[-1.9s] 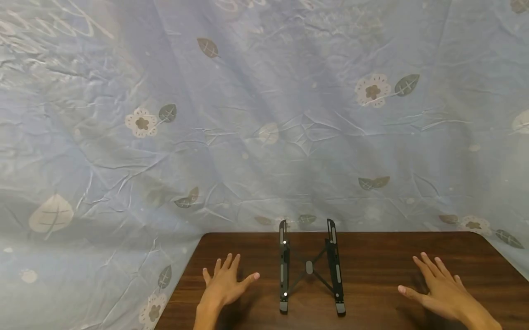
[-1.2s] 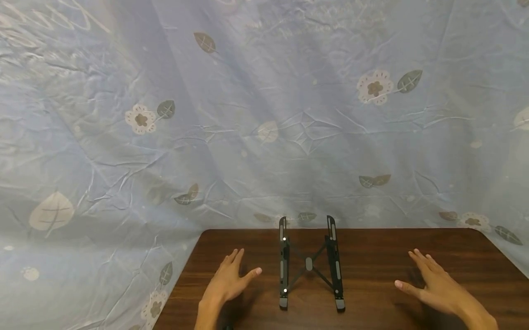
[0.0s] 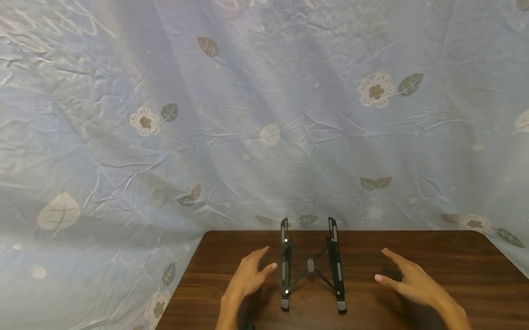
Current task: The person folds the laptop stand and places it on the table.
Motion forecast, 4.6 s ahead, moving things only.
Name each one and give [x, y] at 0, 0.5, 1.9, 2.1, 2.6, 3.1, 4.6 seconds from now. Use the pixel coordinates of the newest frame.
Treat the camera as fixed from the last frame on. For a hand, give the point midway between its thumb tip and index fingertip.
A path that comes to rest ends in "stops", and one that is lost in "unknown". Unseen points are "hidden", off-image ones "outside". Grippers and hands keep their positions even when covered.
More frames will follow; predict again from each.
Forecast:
left hand: [264, 252] [269, 249] [274, 252] stops
right hand: [366, 260] [354, 255] [328, 255] stops

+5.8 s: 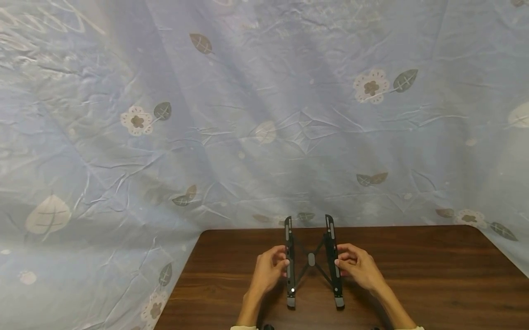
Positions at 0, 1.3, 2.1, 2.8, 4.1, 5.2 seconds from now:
left hand: [279, 251] [284, 250] [288, 251] [291, 251] [299, 252] [301, 252]
right hand: [324, 250] [321, 250] [318, 251] [315, 252] stops

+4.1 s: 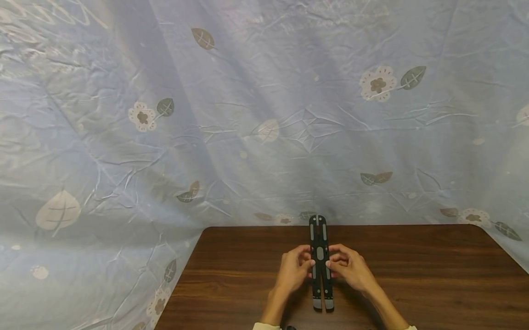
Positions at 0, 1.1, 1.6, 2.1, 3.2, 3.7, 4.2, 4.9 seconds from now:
left hand: [303, 252] [305, 252] [305, 251] [305, 252] [299, 232] [303, 222] [306, 217] [313, 216]
right hand: [316, 252] [315, 252] [315, 252] [315, 252] [317, 263] [319, 270] [320, 280] [317, 286]

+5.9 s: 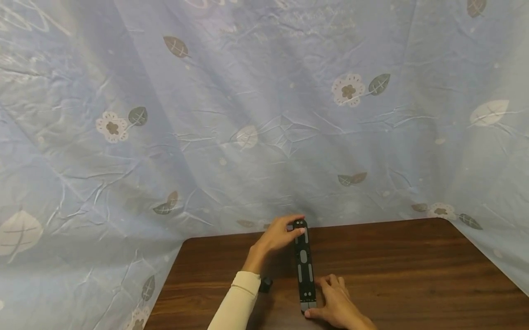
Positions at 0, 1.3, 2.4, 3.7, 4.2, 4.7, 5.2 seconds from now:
black folding laptop stand: [303, 259] [302, 259] [300, 260] [295, 264] [292, 268] stops
left hand: [296, 220] [293, 221] [285, 222] [270, 231] [265, 237] [259, 240] [255, 240]
right hand: [299, 292] [299, 297] [305, 295] [314, 291] [314, 289] [315, 288] [312, 292]

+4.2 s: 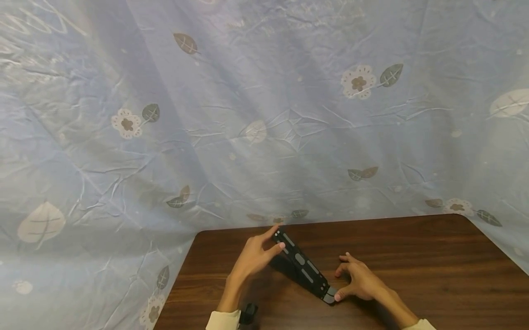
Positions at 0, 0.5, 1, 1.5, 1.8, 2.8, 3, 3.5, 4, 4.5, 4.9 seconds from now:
left hand: [273, 231] [267, 234] [264, 233] [259, 237] [259, 244] [260, 251] [260, 250] [262, 251] [262, 254] [262, 259] [262, 263]
right hand: [323, 283] [323, 282] [320, 286] [323, 290] [322, 290] [325, 290] [326, 289] [327, 284] [331, 278] [332, 274] [332, 269]

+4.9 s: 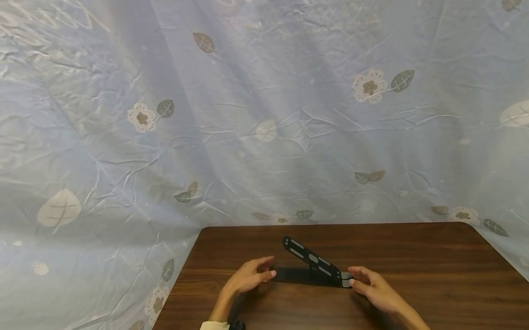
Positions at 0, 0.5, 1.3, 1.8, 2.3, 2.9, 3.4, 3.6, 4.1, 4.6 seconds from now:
black folding laptop stand: [314, 262] [315, 263] [319, 264] [320, 264] [323, 266] [324, 266] [324, 268] [325, 268] [328, 267] [330, 266]
left hand: [266, 261] [267, 267] [271, 278] [274, 285] [280, 293] [282, 290] [285, 291] [287, 293] [295, 301] [304, 309]
right hand: [336, 270] [336, 267] [336, 257] [333, 254] [332, 251] [340, 262] [337, 263] [336, 261] [332, 252] [330, 244]

